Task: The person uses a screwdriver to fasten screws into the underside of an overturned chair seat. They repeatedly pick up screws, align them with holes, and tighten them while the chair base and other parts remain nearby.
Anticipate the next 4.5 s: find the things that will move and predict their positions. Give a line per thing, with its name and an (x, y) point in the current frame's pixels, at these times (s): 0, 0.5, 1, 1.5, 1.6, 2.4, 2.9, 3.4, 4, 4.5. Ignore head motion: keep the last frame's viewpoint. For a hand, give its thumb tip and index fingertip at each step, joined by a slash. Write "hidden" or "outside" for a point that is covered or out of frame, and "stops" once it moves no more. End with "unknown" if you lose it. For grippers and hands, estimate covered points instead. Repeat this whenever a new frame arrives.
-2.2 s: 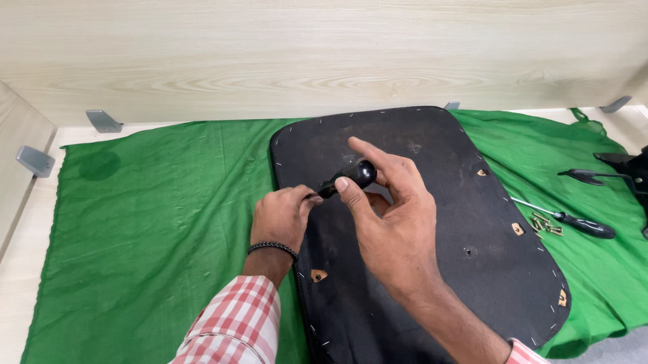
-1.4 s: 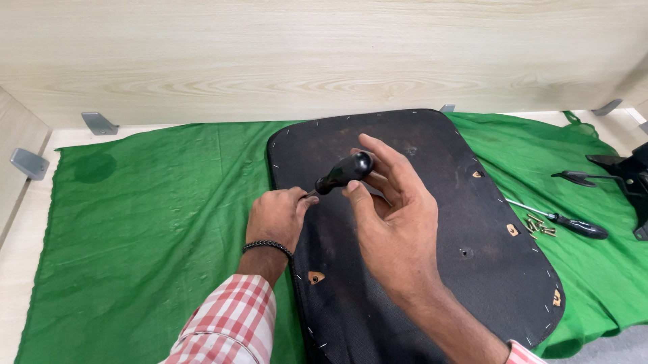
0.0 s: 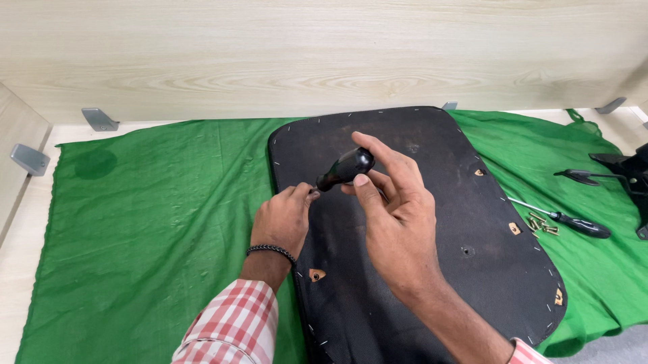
left hand: (315, 194)/(311, 196) (321, 198)/(305, 201) (315, 196)/(313, 195) (320, 201)/(306, 203) (319, 202)/(316, 190) (314, 204)/(301, 199) (302, 202)/(302, 198) (310, 204)/(293, 200) (301, 199)/(308, 195) (310, 199)/(304, 199)
right hand: (360, 179)/(358, 138) (353, 182)/(362, 148) (350, 187)/(358, 154) (354, 181)/(368, 151) (358, 180)/(366, 146) (354, 189)/(363, 152) (344, 190)/(351, 145) (356, 183)/(361, 143) (364, 180)/(366, 134) (361, 182)/(364, 136)

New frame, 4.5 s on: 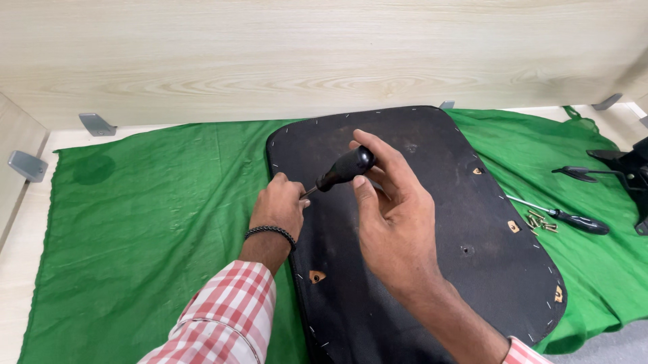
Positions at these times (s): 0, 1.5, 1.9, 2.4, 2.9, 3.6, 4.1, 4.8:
black-handled screwdriver: (334, 176) (336, 178) (336, 174) (334, 176) (337, 174) (339, 180) (340, 182) (341, 187)
left hand: (309, 201)/(303, 201) (308, 202)/(298, 202) (308, 204)/(293, 193) (310, 203)/(293, 199) (303, 204)/(300, 198) (304, 206)/(306, 195) (313, 204)/(293, 192) (310, 202)/(294, 193)
right hand: (358, 183)/(359, 137) (346, 179)/(357, 142) (358, 180)/(355, 135) (354, 177)/(360, 137) (354, 174)/(370, 137) (357, 179)/(371, 145) (352, 182)/(356, 144) (350, 172)/(342, 137)

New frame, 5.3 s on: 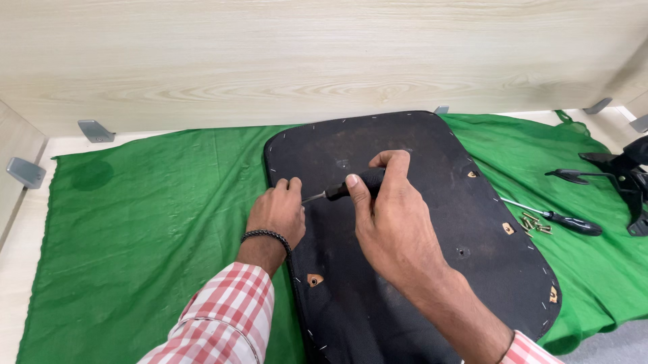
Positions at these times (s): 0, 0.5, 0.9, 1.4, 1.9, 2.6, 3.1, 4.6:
black-handled screwdriver: (340, 190) (335, 189) (332, 187) (328, 184) (318, 183) stops
left hand: (299, 208)/(292, 194) (300, 203)/(298, 201) (307, 204)/(290, 196) (312, 203)/(291, 206) (306, 207)/(291, 199) (308, 207)/(291, 197) (311, 210)/(293, 204) (309, 203)/(296, 202)
right hand: (354, 181)/(375, 164) (342, 196)/(348, 165) (336, 195)/(344, 151) (333, 190)/(357, 154) (321, 187)/(321, 140) (319, 181)/(325, 143) (320, 184)/(325, 153) (322, 184)/(333, 152)

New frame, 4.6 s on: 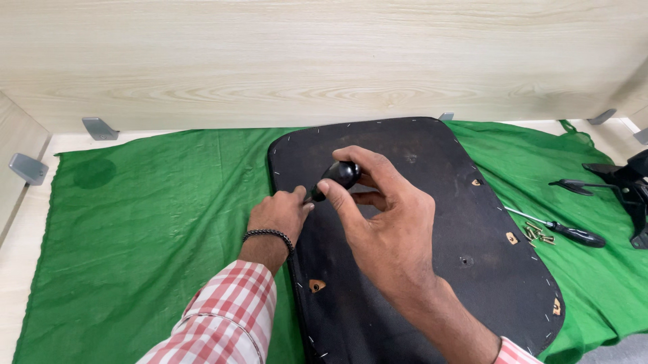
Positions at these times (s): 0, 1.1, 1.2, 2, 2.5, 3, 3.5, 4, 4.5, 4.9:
right hand: (328, 189)/(339, 157) (344, 187)/(349, 142) (335, 184)/(340, 140) (344, 185)/(350, 130) (340, 187)/(356, 131) (342, 179)/(351, 135) (339, 185)/(341, 145) (334, 191)/(341, 150) (341, 190)/(357, 156) (340, 191)/(337, 139)

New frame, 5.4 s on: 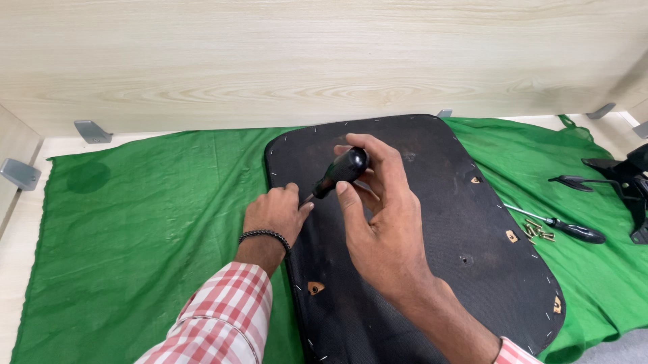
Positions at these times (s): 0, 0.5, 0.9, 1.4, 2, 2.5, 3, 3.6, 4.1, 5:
black-handled screwdriver: (330, 180) (333, 176) (325, 179) (354, 181) (408, 225) (435, 234) (439, 237) (440, 239) (445, 246) (506, 243)
brass screw: hidden hidden hidden hidden (321, 215) (384, 229) (408, 244) (412, 248) (406, 249) (475, 237)
left hand: (311, 209)/(290, 206) (305, 209)/(295, 206) (309, 207)/(291, 202) (308, 208)/(293, 197) (326, 214)/(318, 215) (394, 231)/(387, 228) (415, 249)/(410, 245) (417, 254)/(413, 250) (413, 251)/(409, 247) (477, 240)/(474, 235)
right hand: (346, 186)/(352, 135) (345, 179)/(358, 135) (332, 186)/(343, 140) (371, 175)/(396, 147) (455, 228)/(445, 232) (473, 233)/(466, 235) (473, 237)/(470, 236) (467, 249)/(464, 251) (467, 263)/(463, 262) (526, 250)/(515, 267)

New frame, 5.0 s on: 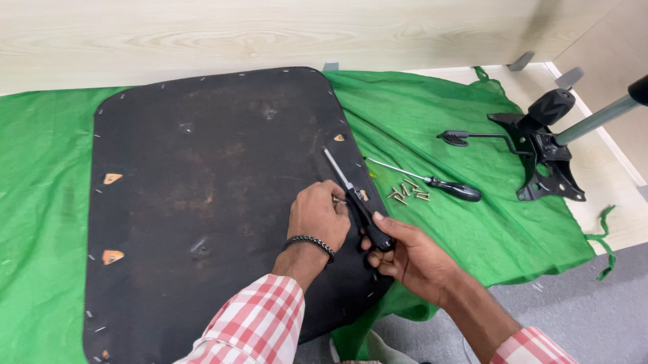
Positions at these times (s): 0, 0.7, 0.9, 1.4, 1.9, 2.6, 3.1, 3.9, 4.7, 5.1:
black-handled screwdriver: (358, 205) (432, 184) (430, 190) stops
left hand: (339, 203)/(339, 198) (405, 186)/(403, 170) (405, 153)/(396, 162) (335, 179)/(377, 163) (341, 198)/(396, 198) (357, 218)/(337, 193) (268, 262)/(239, 221) (192, 198)/(139, 169) (250, 150)/(243, 117) (187, 160)/(161, 130)
right hand: (377, 213)/(367, 231) (442, 205)/(451, 208) (464, 193)/(464, 197) (544, 176)/(470, 178) (546, 184)/(467, 193) (385, 213)/(375, 177) (318, 248)/(317, 199) (312, 173)/(331, 133) (262, 149)/(263, 112) (293, 139)/(307, 105)

